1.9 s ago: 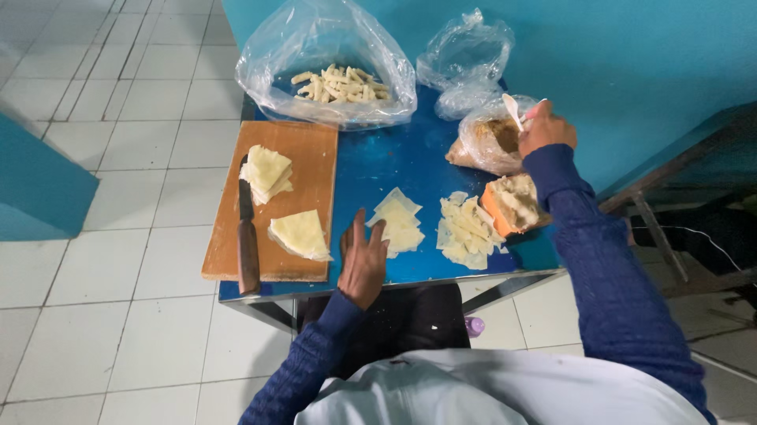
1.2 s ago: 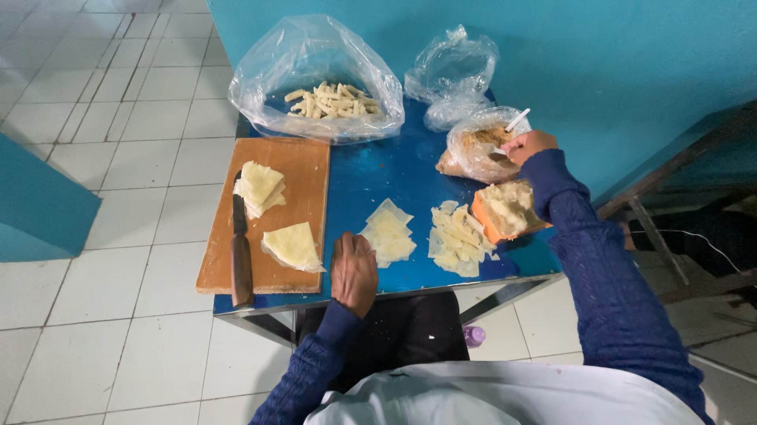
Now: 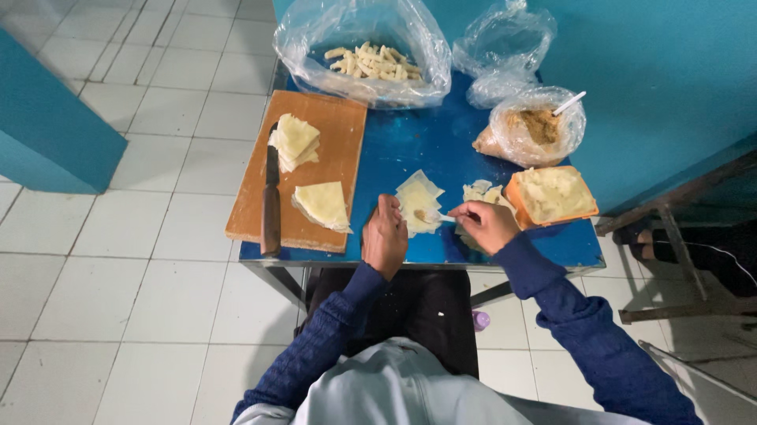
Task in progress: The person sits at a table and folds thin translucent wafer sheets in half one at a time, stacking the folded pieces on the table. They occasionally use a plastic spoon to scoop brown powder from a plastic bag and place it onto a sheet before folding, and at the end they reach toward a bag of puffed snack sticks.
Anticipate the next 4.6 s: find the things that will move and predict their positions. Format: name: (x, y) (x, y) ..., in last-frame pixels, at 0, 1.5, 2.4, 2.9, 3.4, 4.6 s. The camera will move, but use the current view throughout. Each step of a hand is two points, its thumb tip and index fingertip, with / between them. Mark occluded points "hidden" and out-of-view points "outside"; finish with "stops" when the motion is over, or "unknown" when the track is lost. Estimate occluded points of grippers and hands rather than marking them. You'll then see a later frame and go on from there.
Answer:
white plastic spoon: (435, 216) (542, 153) stops
thin translucent wrapper sheet: (420, 210) (394, 237) (401, 234) (411, 230) (407, 234) (402, 215)
left hand: (401, 220)/(395, 202) (417, 263)/(417, 233) (418, 261)/(418, 233) (423, 259)/(425, 231) (417, 259)/(411, 225) (398, 219)/(403, 209)
right hand: (460, 219)/(453, 215) (431, 240)/(432, 230) (432, 236)/(427, 200) (434, 234)/(438, 201) (435, 244)/(427, 219) (413, 231)/(413, 225)

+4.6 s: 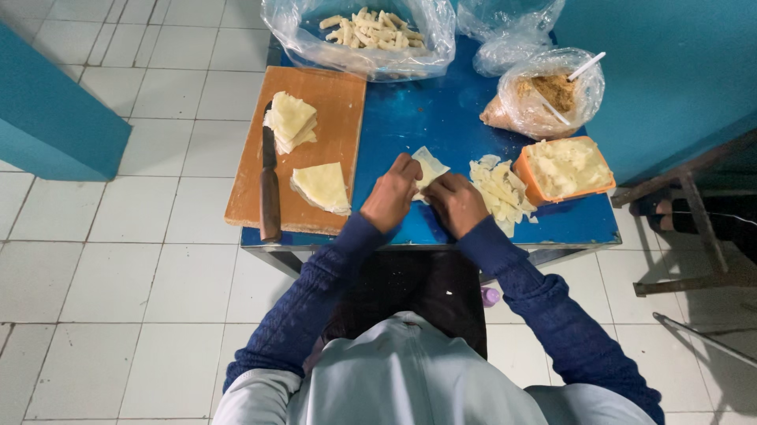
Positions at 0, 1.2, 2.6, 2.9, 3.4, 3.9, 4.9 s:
white plastic spoon: (554, 111) (554, 111) (554, 111) (554, 111) (554, 111) (554, 111) (601, 111)
thin translucent wrapper sheet: (425, 182) (432, 186) (439, 186) (439, 185) (434, 176) (441, 27) hidden
left hand: (412, 186)/(417, 176) (427, 193)/(424, 191) (432, 192)/(433, 192) (430, 198)/(431, 180) (421, 211)/(431, 192) (422, 210)/(433, 189) (425, 193)/(417, 182)
right hand: (428, 197)/(427, 191) (434, 191)/(437, 188) (447, 197)/(448, 188) (450, 197)/(440, 184) (442, 186)/(433, 140) (489, 27)/outside (596, 99)/(596, 104)

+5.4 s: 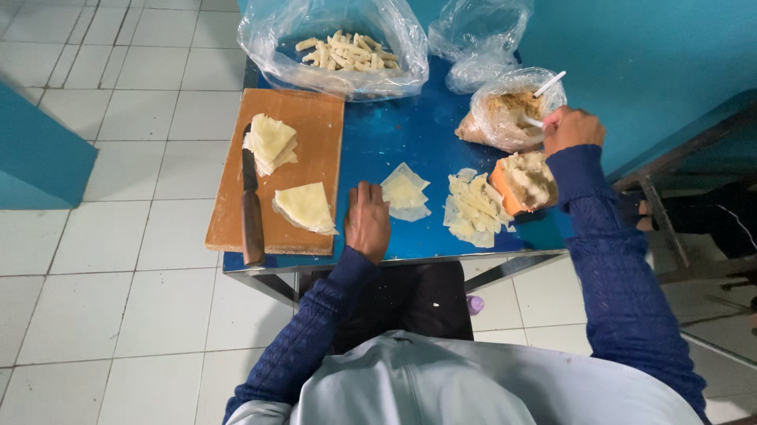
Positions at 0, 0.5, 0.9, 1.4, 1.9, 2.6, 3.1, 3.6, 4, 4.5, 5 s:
white plastic spoon: (535, 122) (541, 119) (548, 125) (557, 131) (562, 131) (435, 202) (429, 208) (554, 101) (525, 125) stops
left hand: (386, 204)/(379, 196) (380, 203)/(375, 195) (375, 199)/(379, 192) (384, 197)/(384, 186) (388, 197)/(387, 183) (388, 194)/(386, 171) (398, 195)/(397, 172) (400, 197)/(402, 169) (401, 201)/(406, 171) (408, 207)/(407, 176) (412, 219)/(409, 196)
right hand: (544, 118)/(545, 120) (564, 124)/(567, 120) (573, 131)/(575, 130) (580, 140)/(580, 138) (584, 140)/(586, 139) (464, 210)/(461, 206) (455, 220)/(451, 216) (577, 120)/(574, 119) (450, 212)/(450, 202) (431, 201)/(430, 192) (423, 203)/(425, 201)

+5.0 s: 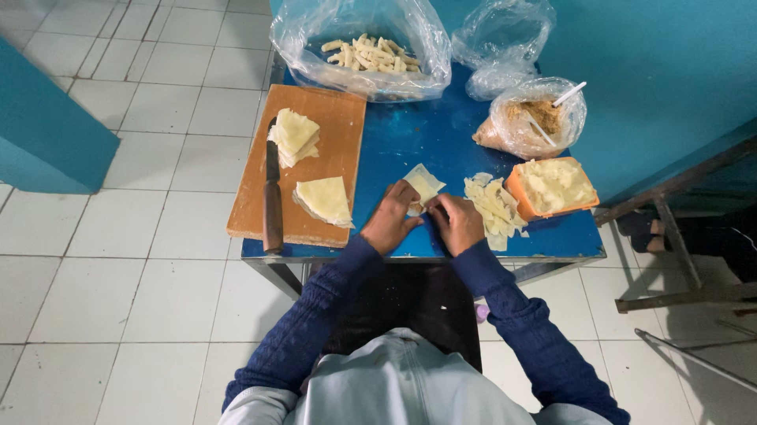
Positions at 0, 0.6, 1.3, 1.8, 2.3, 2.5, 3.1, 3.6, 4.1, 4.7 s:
thin translucent wrapper sheet: (421, 192) (420, 188) (417, 186) (416, 187) (416, 186) (416, 186) (416, 188) (414, 190) (422, 193) (426, 212)
left hand: (419, 223)/(418, 199) (415, 189)/(416, 188) (416, 206)/(411, 188) (417, 202)/(407, 184) (411, 202)/(406, 183) (410, 205)/(407, 183) (411, 204)/(405, 180) (388, 199)/(400, 183) (394, 200)/(406, 185) (397, 202)/(405, 191)
right hand: (432, 207)/(434, 204) (427, 198)/(424, 193) (421, 197)/(422, 194) (420, 196)/(422, 193) (420, 197)/(423, 194) (421, 198)/(424, 195) (424, 199)/(426, 196) (425, 202)/(425, 198) (433, 211)/(433, 206) (449, 229)/(442, 221)

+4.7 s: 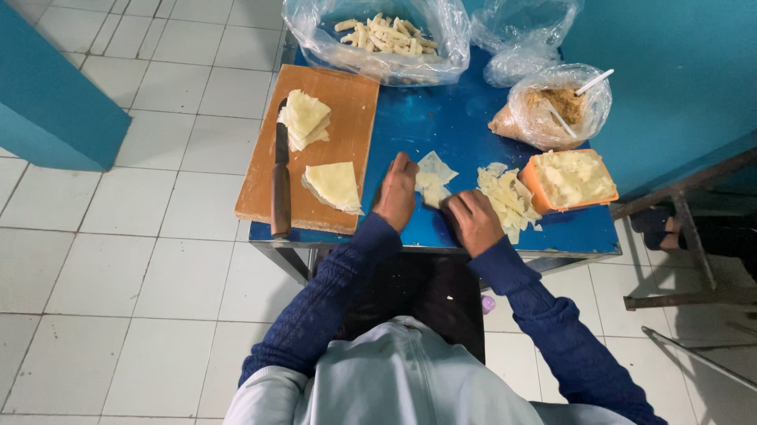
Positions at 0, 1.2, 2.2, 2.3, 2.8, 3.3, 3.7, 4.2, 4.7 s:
thin translucent wrapper sheet: (435, 195) (430, 216) (414, 207) (414, 205) (407, 197) (397, 190) (383, 187) (367, 171) (325, 40)
left hand: (405, 184)/(414, 173) (424, 222)/(423, 218) (410, 213)/(413, 200) (407, 212)/(409, 199) (400, 202)/(400, 192) (390, 193)/(392, 184) (363, 194)/(365, 169) (365, 177)/(369, 168) (335, 40)/(324, 10)
right hand: (457, 213)/(451, 204) (436, 229)/(437, 218) (425, 208)/(421, 202) (421, 212)/(420, 200) (415, 204)/(414, 188) (422, 200)/(406, 187) (396, 195)/(396, 181) (391, 171)/(384, 163) (446, 131)/(439, 118)

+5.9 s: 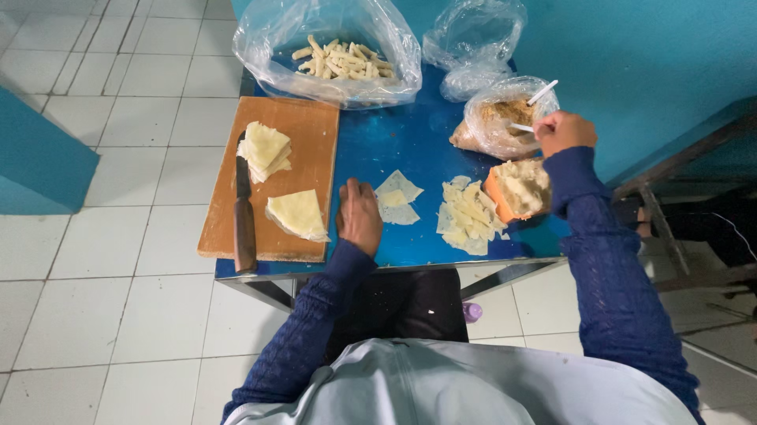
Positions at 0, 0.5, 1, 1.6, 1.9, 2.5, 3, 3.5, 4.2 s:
white plastic spoon: (523, 128) (530, 125) (430, 219) (414, 242) (516, 134) (521, 139) stops
thin translucent wrapper sheet: (397, 210) (409, 210) (396, 236) stops
left hand: (368, 200)/(367, 198) (404, 188)/(402, 180) (377, 241)/(368, 221) (368, 237)/(367, 222) (376, 235)/(379, 226) (373, 239)/(381, 226) (380, 240)/(386, 227) (392, 245)/(390, 239) (387, 246)/(386, 238)
right hand: (536, 119)/(536, 121) (558, 134)/(558, 134) (464, 225)/(462, 221) (450, 247)/(442, 244) (550, 157)/(548, 159) (418, 242)/(425, 238) (410, 245)/(402, 236) (406, 235)/(408, 233) (396, 241)/(396, 236)

